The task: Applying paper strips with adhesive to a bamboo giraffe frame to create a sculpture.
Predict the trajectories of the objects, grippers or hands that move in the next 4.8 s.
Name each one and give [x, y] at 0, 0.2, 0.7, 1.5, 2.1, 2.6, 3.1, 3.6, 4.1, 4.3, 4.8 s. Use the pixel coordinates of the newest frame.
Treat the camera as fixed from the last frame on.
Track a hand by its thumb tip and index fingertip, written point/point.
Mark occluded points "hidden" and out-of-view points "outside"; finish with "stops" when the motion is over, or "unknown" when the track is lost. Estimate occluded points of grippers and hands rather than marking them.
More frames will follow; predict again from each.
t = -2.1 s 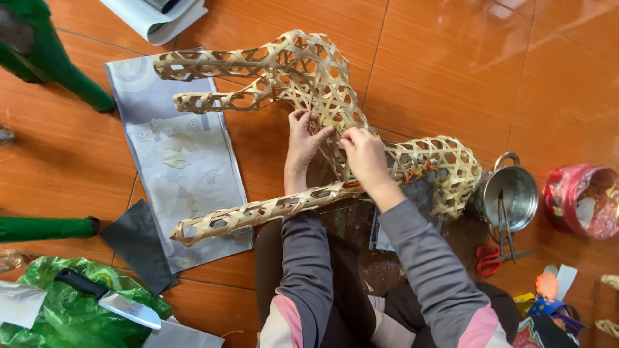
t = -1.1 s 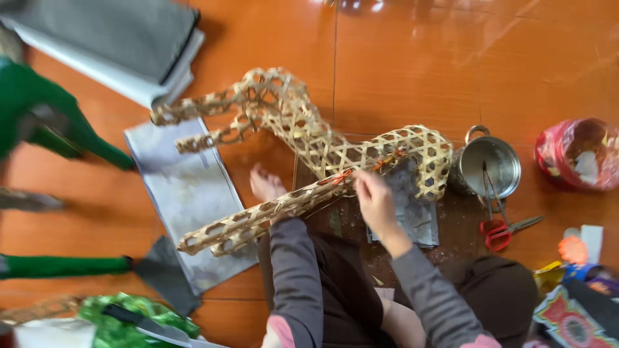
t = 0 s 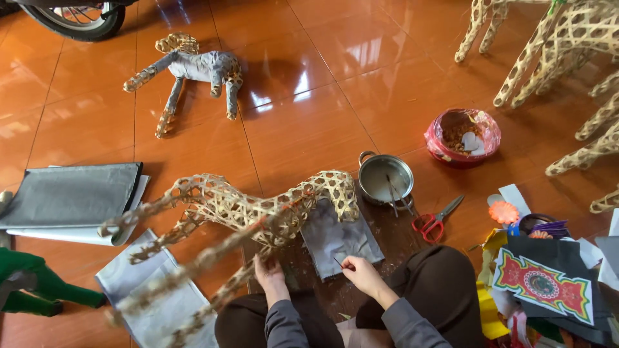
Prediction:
woven bamboo giraffe frame: [242, 213] [242, 206] [239, 234] [233, 238] [232, 241] [228, 243] [229, 238] [233, 236] stops
thin bamboo tie strip: [339, 262] [336, 260] [313, 263] [272, 268] [237, 250] [246, 249] [237, 248] [239, 244] [236, 241] [236, 241] hidden
left hand: [255, 254]/[257, 255] [259, 237]/[251, 234] [242, 216]/[224, 215] [235, 249]/[225, 238] [237, 247]/[229, 245] [235, 246]/[229, 245] [238, 252]/[236, 249] [228, 248]/[228, 248] [221, 249]/[220, 247] [223, 247]/[223, 246] [228, 245]/[227, 245]
right hand: [343, 270]/[344, 273] [340, 268]/[341, 270] [333, 268]/[331, 262] [276, 270]/[273, 267] [239, 250]/[237, 252] [248, 248]/[248, 251] [240, 247]/[239, 245] [245, 237]/[246, 234] [248, 236]/[247, 241] [249, 236]/[247, 241] [250, 228]/[245, 245]

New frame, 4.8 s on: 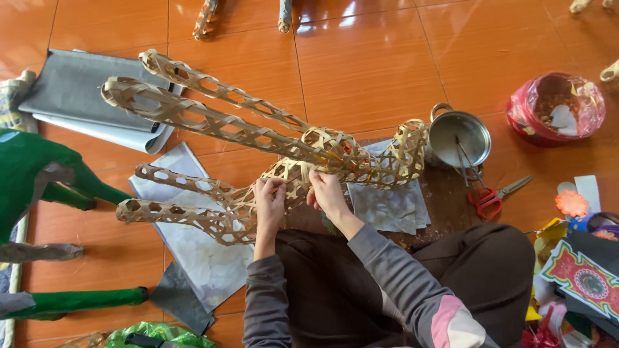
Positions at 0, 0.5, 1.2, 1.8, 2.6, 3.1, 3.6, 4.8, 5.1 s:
left hand: [284, 186]/[284, 185] [292, 185]/[289, 183] [299, 180]/[297, 179] [295, 181]/[294, 178] [281, 195]/[271, 189] [288, 198]/[276, 192] [290, 196]/[280, 190] [288, 195]/[285, 194] [288, 197]/[284, 193]
right hand: [312, 172]/[304, 189] [311, 171]/[304, 186] [312, 171]/[303, 189] [310, 180]/[310, 182] [288, 196]/[293, 189] [289, 185]/[291, 186] [286, 187]/[289, 190] stops

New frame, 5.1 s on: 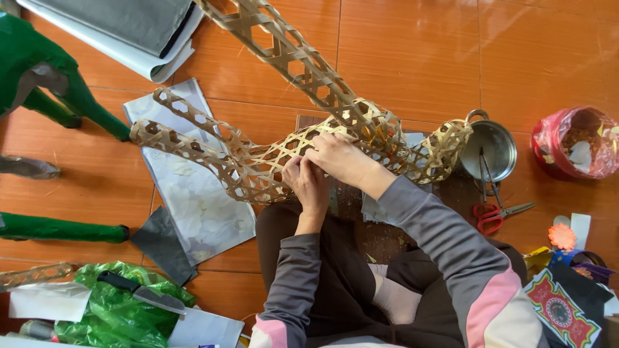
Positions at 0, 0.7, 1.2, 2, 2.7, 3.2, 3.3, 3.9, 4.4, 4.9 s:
woven bamboo giraffe frame: [305, 143] [308, 142] [317, 141] [273, 111] [277, 103] stops
left hand: [314, 164]/[311, 159] [315, 164]/[313, 161] [314, 162]/[313, 153] [262, 138]/[260, 142] [414, 249]/[419, 247] [443, 286]/[436, 261] [442, 287]/[435, 261] [431, 282]/[423, 258] [432, 282]/[423, 259] [452, 288]/[452, 259]
right hand: [316, 152]/[317, 157] [311, 156]/[315, 161] [372, 130]/[379, 106] [413, 226]/[406, 208] outside [587, 301]/[591, 294] outside outside outside [607, 304]/[613, 289]

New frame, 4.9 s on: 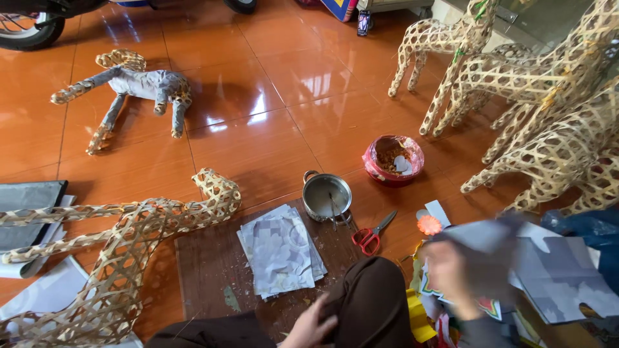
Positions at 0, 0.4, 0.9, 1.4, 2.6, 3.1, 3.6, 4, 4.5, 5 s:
grey patterned paper sheet: [479, 251] [286, 267] [263, 261] stops
tong-like glue applicator: [336, 209] [336, 209] [336, 202] [315, 212] [281, 273] [297, 299] [282, 242] [286, 236] [315, 212] [312, 221]
left hand: [336, 321]/[329, 294] [255, 279]/[262, 280] [241, 265]/[245, 269] [248, 266]/[244, 266] [266, 286]/[266, 266] [278, 285]/[272, 269] [280, 289]/[271, 268] [279, 291]/[269, 269] [242, 284]/[232, 273] [245, 279]/[239, 277]
right hand: [434, 264]/[427, 251] [261, 294]/[254, 287] [346, 216]/[347, 207] [324, 232]/[320, 228] [303, 301]/[298, 283] [323, 330]/[311, 309] [300, 272]/[293, 253] [299, 262]/[294, 245] [321, 231]/[322, 224] [319, 242]/[313, 239]

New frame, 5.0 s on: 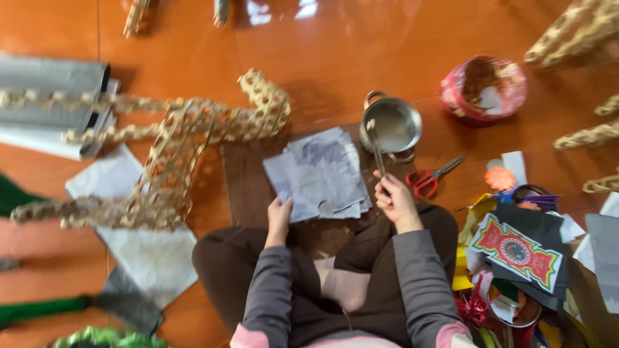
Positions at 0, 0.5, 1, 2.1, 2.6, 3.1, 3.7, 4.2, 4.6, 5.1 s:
tong-like glue applicator: [377, 153] [295, 188] [307, 228] [359, 189] [395, 134] [374, 151] [307, 191] [300, 177] [297, 157] [311, 175]
left hand: [293, 198]/[286, 194] [294, 201]/[295, 200] [286, 199]/[290, 203] [288, 202]/[288, 204] [295, 195]/[296, 194] [299, 194]/[296, 196] [303, 201]/[299, 201] [300, 199]/[294, 202] stops
right hand: [381, 178]/[374, 173] [319, 210]/[303, 193] [330, 261]/[324, 239] [373, 216]/[377, 208] [405, 158]/[406, 160] [379, 177]/[372, 173] [335, 220]/[320, 199] [318, 206]/[303, 182] [314, 196]/[310, 175] [321, 199]/[319, 185]

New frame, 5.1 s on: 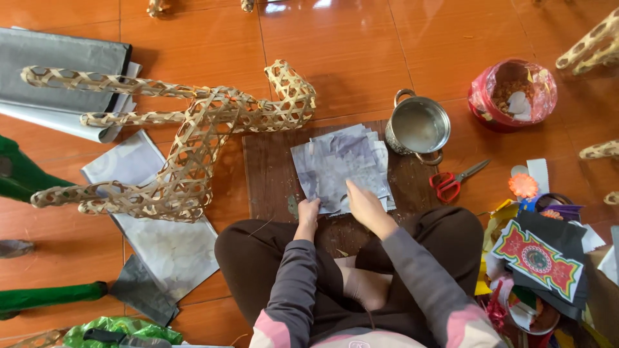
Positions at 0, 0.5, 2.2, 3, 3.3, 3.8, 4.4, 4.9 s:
woven bamboo giraffe frame: [198, 143] [198, 143] [198, 143] [210, 117] [209, 125] [256, 123] [283, 182] [288, 185]
grey patterned paper sheet: [339, 169] [339, 171] [359, 162] [378, 167] [373, 170] [426, 182] [442, 201] [381, 168]
tong-like glue applicator: [339, 169] [377, 155] [434, 141] stops
left hand: [322, 197]/[314, 199] [321, 196]/[311, 198] [339, 192]/[339, 196] [211, 121]/[180, 115] [210, 131]/[185, 124] [252, 159]/[239, 141] [292, 213]/[292, 211] [318, 214]/[305, 209]
right hand: [352, 195]/[348, 180] [389, 181]/[388, 172] [397, 190]/[363, 184] [401, 163]/[378, 161] [397, 163]/[371, 163] [453, 176]/[433, 173] [461, 208]/[441, 193] [363, 204]/[366, 182]

